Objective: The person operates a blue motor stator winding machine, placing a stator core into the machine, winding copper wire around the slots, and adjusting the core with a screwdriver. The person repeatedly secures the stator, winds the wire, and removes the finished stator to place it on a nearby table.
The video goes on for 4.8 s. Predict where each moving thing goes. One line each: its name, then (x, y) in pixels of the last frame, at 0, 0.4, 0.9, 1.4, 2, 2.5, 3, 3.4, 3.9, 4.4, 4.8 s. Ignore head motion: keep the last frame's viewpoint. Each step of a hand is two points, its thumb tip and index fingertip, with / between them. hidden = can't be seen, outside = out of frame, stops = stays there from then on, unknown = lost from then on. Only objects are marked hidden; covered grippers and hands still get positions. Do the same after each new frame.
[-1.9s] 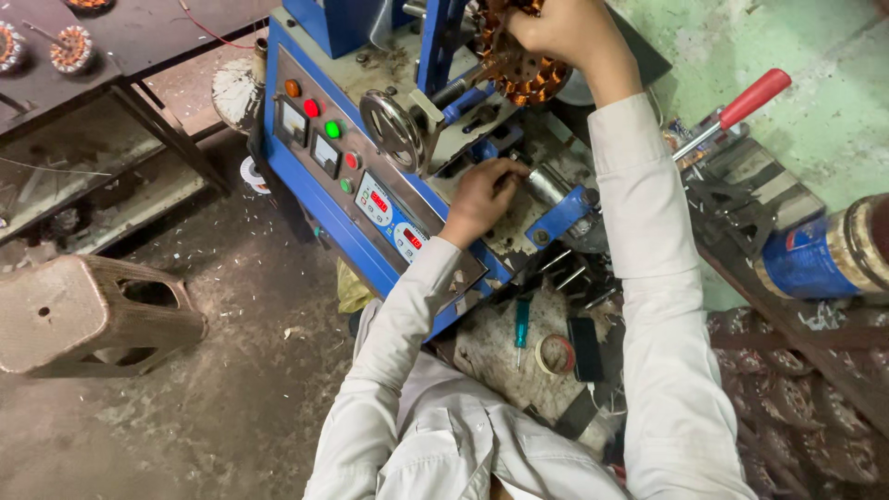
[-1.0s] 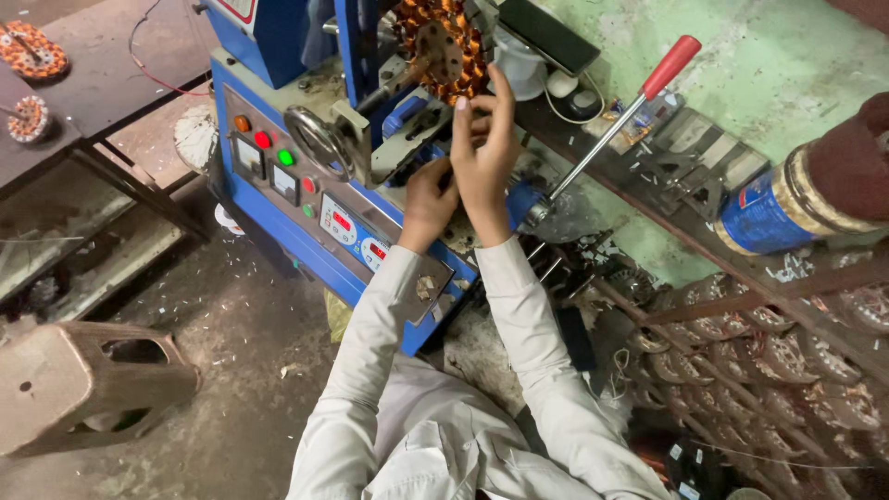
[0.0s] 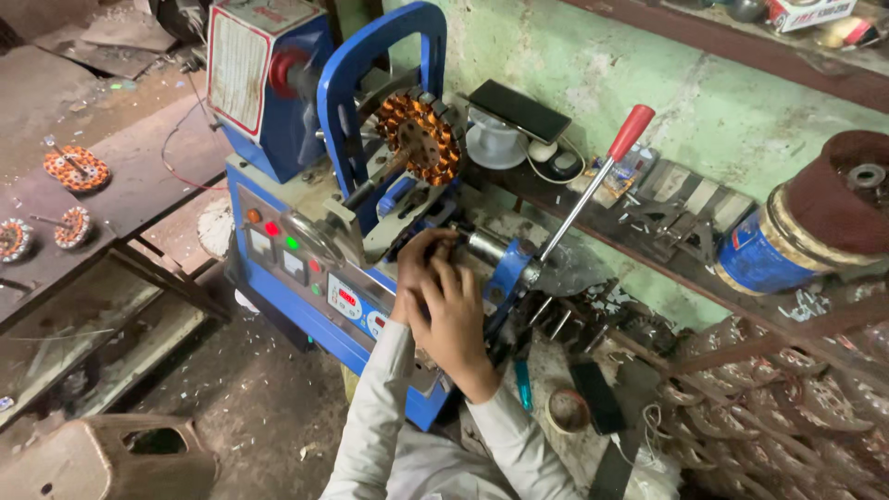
left hand: (445, 243)/(449, 235) (447, 246)/(454, 237) (446, 249)/(451, 239) (445, 249)/(450, 239) (446, 251)/(452, 241) (448, 249)/(451, 239) (447, 248)/(451, 237) (449, 191)/(434, 177) (453, 158)/(442, 159) (451, 158)/(440, 170) (449, 181)/(441, 169)
right hand: (409, 290)/(421, 264) (410, 304)/(417, 265) (412, 310)/(417, 270) (412, 311)/(417, 271) (414, 311)/(419, 273) (416, 312)/(421, 283) (415, 312)/(422, 286) (424, 321)/(427, 303) (426, 311)/(431, 294) (426, 309)/(431, 291) (424, 311)/(426, 298)

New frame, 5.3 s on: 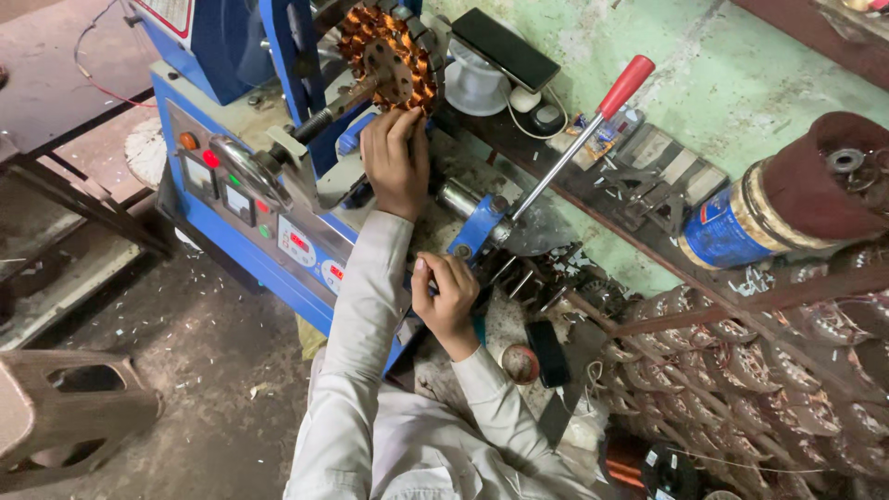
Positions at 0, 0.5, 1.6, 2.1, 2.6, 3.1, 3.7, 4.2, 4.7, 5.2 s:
left hand: (421, 122)/(410, 110) (418, 122)/(408, 111) (412, 125)/(402, 120) (379, 125)/(378, 117) (386, 126)/(384, 121) (392, 126)/(391, 124) (398, 119)/(399, 117) (423, 133)/(405, 115) (424, 133)/(409, 116) (427, 126)/(414, 112)
right hand: (421, 259)/(420, 254) (424, 259)/(424, 255) (419, 249)/(422, 251) (402, 109)/(418, 107) (403, 112)/(417, 116) (405, 117)/(422, 115) (406, 243)/(410, 233) (411, 249)/(414, 247) (410, 251)/(421, 255) (419, 248)/(425, 252)

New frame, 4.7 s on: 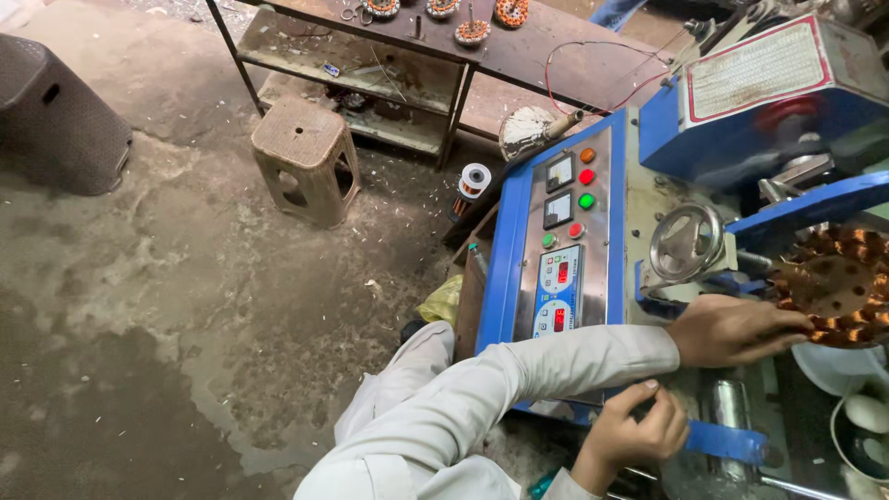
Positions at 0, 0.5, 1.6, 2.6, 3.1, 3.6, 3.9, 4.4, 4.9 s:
metal lever with red handle: (833, 496) (833, 496) (833, 496) (833, 496) (833, 496) (833, 496) (833, 496) (833, 496) outside
left hand: (795, 351)/(805, 330) (807, 352)/(814, 333) (811, 355)/(815, 337) (802, 340)/(803, 321) (795, 316)/(802, 303) outside (810, 135)/(824, 131) (720, 179)/(735, 182) (740, 265)/(789, 284)
right hand: (656, 385)/(652, 394) (663, 391)/(658, 397) (672, 391)/(665, 401) (666, 385)/(662, 391) (659, 386)/(660, 390) (664, 386)/(661, 391) (666, 384)/(661, 387) (677, 381)/(672, 389) outside

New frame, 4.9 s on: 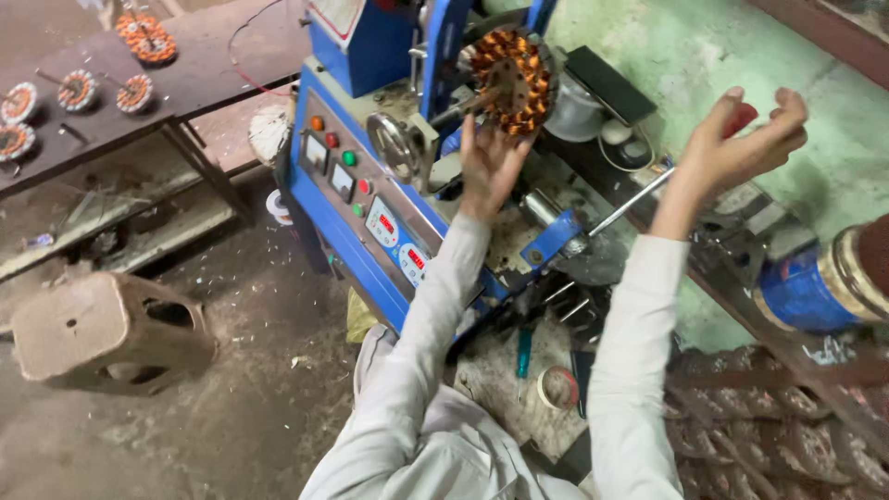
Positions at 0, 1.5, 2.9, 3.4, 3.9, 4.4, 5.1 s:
copper-wound stator core: (511, 82) (491, 72) (503, 98) (508, 101) (510, 90) (520, 90) (510, 93)
metal lever with red handle: (674, 172) (629, 206) (565, 276) (573, 276) (598, 323) (629, 310) (605, 264)
left hand: (466, 113)/(504, 98) (478, 100)/(493, 83) (463, 92)/(477, 83) (467, 93)/(484, 87) (474, 104)/(491, 99) (484, 103)/(506, 97) (474, 107)/(495, 97)
right hand: (738, 98)/(778, 94) (648, 141)/(635, 192) (565, 230)/(539, 263) (602, 240)/(562, 273) (610, 341)/(578, 332) (665, 298)/(625, 325) (656, 228)/(649, 238)

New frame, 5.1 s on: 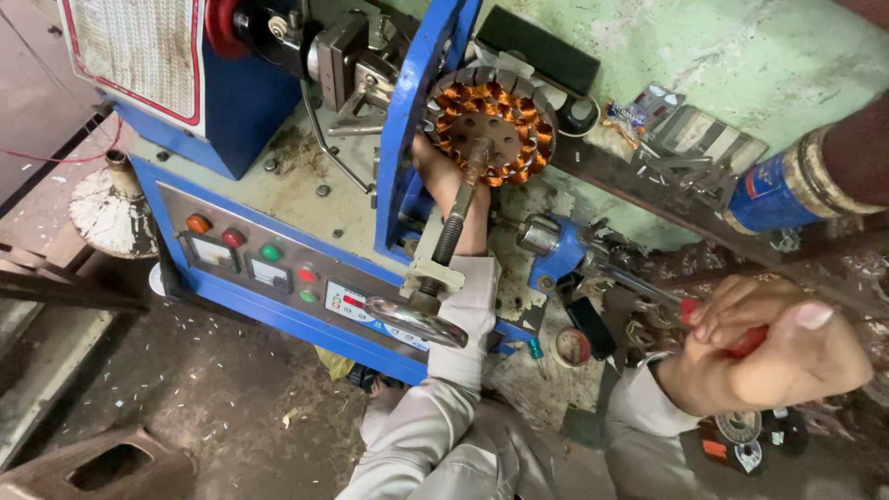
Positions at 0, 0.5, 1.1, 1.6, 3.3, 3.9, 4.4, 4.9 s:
copper-wound stator core: (489, 129) (481, 131) (477, 125) (477, 112) (477, 118) (469, 119) (464, 125) (471, 142)
metal lever with red handle: (678, 304) (693, 310) (717, 186) (679, 163) (685, 158) stops
left hand: (417, 130)/(432, 104) (407, 131)/(426, 104) (409, 126)/(426, 98) (412, 125)/(427, 96) (352, 345)/(331, 312) outside outside outside
right hand: (807, 321)/(778, 313) (841, 337)/(807, 319) (831, 22)/(782, 92) (732, 4)/(730, 43) (463, 105)/(467, 103) (467, 108)/(464, 103) (475, 113)/(467, 106) (470, 110)/(451, 99)

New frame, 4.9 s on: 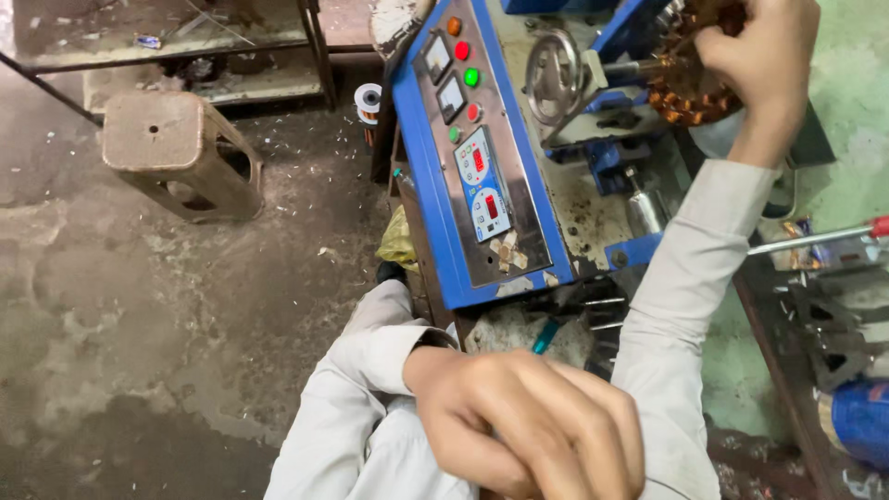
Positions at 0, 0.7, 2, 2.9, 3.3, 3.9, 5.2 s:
left hand: (530, 488)/outside (499, 354)/(526, 370) (639, 74)/(685, 69) (644, 70)/(685, 65) stops
right hand: (723, 40)/(718, 22) (712, 31)/(702, 10) (731, 29)/(727, 18) (736, 33)/(729, 22) (729, 28)/(724, 14) (730, 31)/(724, 18) (732, 36)/(727, 30)

